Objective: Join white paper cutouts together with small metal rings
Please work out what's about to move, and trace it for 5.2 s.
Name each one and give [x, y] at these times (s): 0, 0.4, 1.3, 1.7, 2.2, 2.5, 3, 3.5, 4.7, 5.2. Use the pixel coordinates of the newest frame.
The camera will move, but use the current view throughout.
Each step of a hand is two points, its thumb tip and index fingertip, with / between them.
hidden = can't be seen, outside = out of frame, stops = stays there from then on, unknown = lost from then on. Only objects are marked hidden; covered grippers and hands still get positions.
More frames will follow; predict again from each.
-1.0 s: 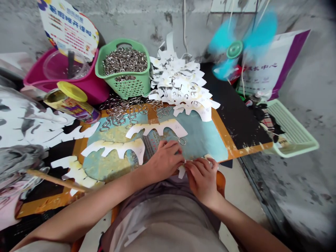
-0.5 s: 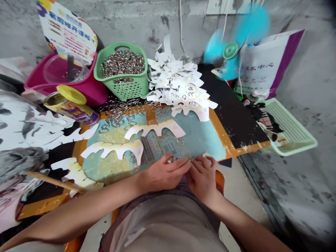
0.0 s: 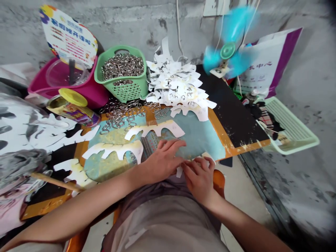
left hand: [178, 162]/[181, 161] [176, 167]/[179, 167] [175, 168]/[178, 169] [173, 168]/[177, 169] [172, 169]/[176, 166] [174, 166]/[182, 163] [172, 164]/[183, 159] [175, 162]/[181, 160] [171, 166]/[176, 164] [171, 166]/[176, 165]
right hand: [186, 168]/[181, 165] [185, 167]/[182, 165] [185, 167]/[180, 160] [184, 167]/[179, 150] [184, 169]/[178, 165] [185, 170]/[178, 165] [185, 169]/[178, 165] [184, 169]/[179, 166] [183, 173]/[179, 168] [179, 167]/[178, 168]

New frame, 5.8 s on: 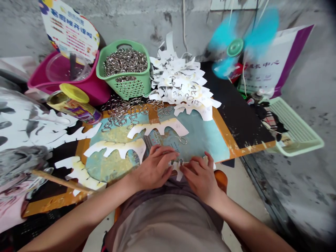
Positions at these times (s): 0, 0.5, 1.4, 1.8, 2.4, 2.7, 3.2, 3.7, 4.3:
white paper cutout: [179, 169] [179, 172] [180, 171] [180, 170] [179, 174] [179, 171] [180, 172] [180, 171] [169, 161]
small metal ring: [180, 163] [180, 163] [181, 162] [180, 163] [175, 162] [176, 163] [173, 161] [174, 162] [175, 165]
left hand: [172, 167]/[180, 159] [176, 166]/[180, 166] [179, 169]/[182, 165] [174, 175]/[180, 171] [173, 180]/[179, 171] [174, 181]/[179, 171] [175, 182]/[181, 170] [172, 184]/[177, 173] [176, 175]/[171, 170]
right hand: [186, 170]/[180, 168] [185, 170]/[179, 167] [186, 166]/[183, 166] [186, 177]/[182, 171] [177, 167]/[180, 166] [183, 166]/[177, 160] [181, 163]/[182, 168] [180, 163]/[179, 160] [178, 163]/[177, 163]

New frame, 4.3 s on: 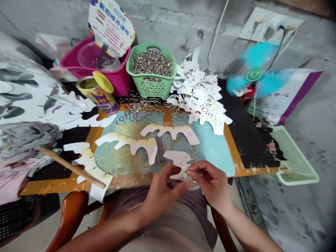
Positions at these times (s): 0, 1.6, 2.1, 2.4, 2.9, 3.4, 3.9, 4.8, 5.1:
white paper cutout: [182, 167] [181, 174] [181, 173] [176, 176] [175, 174] [180, 175] [178, 168] outside outside
wooden glue stick: [73, 167] [73, 167] [73, 167] [73, 167] [73, 167] [73, 167] [73, 167] [73, 175] [59, 153]
small metal ring: [188, 172] [190, 169] [185, 165] [184, 164] [185, 169] [188, 178] [181, 167] hidden hidden
left hand: [188, 182]/[181, 176] [185, 170]/[181, 173] [181, 167]/[177, 172] [180, 168]/[180, 168] [180, 169]/[174, 177] [181, 173]/[177, 179] [177, 165]/[172, 173] unknown
right hand: [192, 171]/[191, 171] [190, 174]/[187, 151] [190, 169]/[186, 170] [187, 164]/[185, 167] [184, 163]/[187, 140] [184, 167]/[183, 146] [190, 168]/[192, 157] [78, 180]/[82, 180] [67, 160]/[57, 165]

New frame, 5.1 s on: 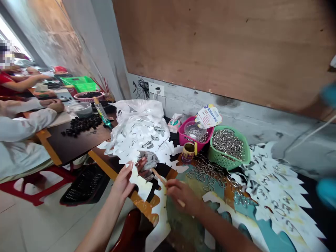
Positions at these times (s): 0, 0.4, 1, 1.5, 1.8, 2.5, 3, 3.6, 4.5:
white paper cutout: [139, 181] [144, 178] [155, 171] [168, 174] [174, 179] [176, 179] [173, 182] [176, 186] [180, 182]
wooden glue stick: [168, 188] [209, 162] [217, 145] [257, 156] [250, 175] [237, 177] [234, 190] [246, 172] [251, 175]
small metal ring: hidden hidden hidden [170, 161] [177, 162] hidden hidden hidden [185, 169]
left hand: [135, 163]/[135, 164] [141, 164]/[140, 163] [155, 160]/[153, 161] [169, 158]/[167, 159] [176, 159]/[173, 161] [178, 159]/[176, 161] [174, 157]/[171, 161] [179, 166]/[179, 168] [184, 165]/[181, 164]
right hand: [169, 195]/[165, 195] [218, 163]/[222, 155] [194, 136]/[192, 135] [263, 148]/[267, 145] [269, 170]/[271, 167] [253, 172]/[255, 170] [250, 177]/[251, 174] [264, 171]/[268, 165] [273, 179]/[277, 173]

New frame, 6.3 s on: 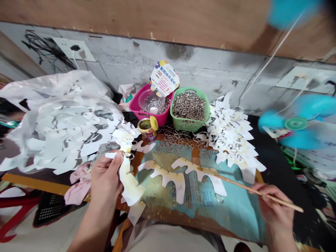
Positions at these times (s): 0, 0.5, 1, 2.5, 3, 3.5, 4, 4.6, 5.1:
white paper cutout: [126, 169] [120, 170] [99, 174] [190, 192] [211, 203] [202, 202] [213, 208] [217, 218] [222, 221]
wooden glue stick: [243, 186] [245, 169] [248, 152] [153, 130] stops
small metal ring: [219, 197] [219, 197] [219, 197] hidden hidden [220, 198] [233, 204] [227, 214] [232, 225]
small metal ring: [129, 155] [122, 154] hidden hidden hidden hidden hidden hidden hidden
left hand: [125, 152]/[122, 154] [117, 151]/[114, 155] [86, 151]/[88, 155] [179, 177]/[175, 175] [211, 206]/[201, 191] [201, 203]/[194, 191] [215, 208]/[206, 196] [221, 220]/[210, 206] [225, 233]/[217, 225]

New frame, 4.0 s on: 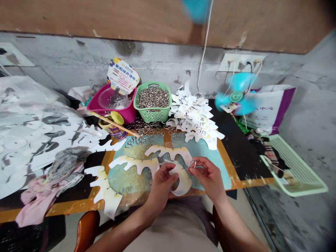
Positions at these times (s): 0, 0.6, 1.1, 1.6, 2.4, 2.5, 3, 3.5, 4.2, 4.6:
white paper cutout: [180, 175] [182, 180] [185, 180] [192, 177] [196, 178] [196, 177] [197, 177] [197, 177] [197, 177] [199, 178]
small metal ring: [192, 165] [190, 174] [191, 179] hidden hidden hidden hidden hidden hidden hidden
left hand: [180, 173]/[175, 168] [184, 180]/[177, 175] [188, 188]/[182, 184] [194, 183]/[198, 175] [194, 174]/[196, 176] [194, 174]/[196, 176] [193, 175]/[198, 174] [193, 175]/[198, 174] [195, 169]/[194, 171] [197, 177]/[200, 173]
right hand: [193, 169]/[193, 161] [187, 177]/[190, 173] [194, 181]/[194, 183] [197, 171]/[195, 174] [203, 174]/[196, 173] [202, 174]/[196, 176] [205, 172]/[198, 171] [205, 175]/[197, 169] [204, 179]/[199, 170] [205, 182]/[197, 175]

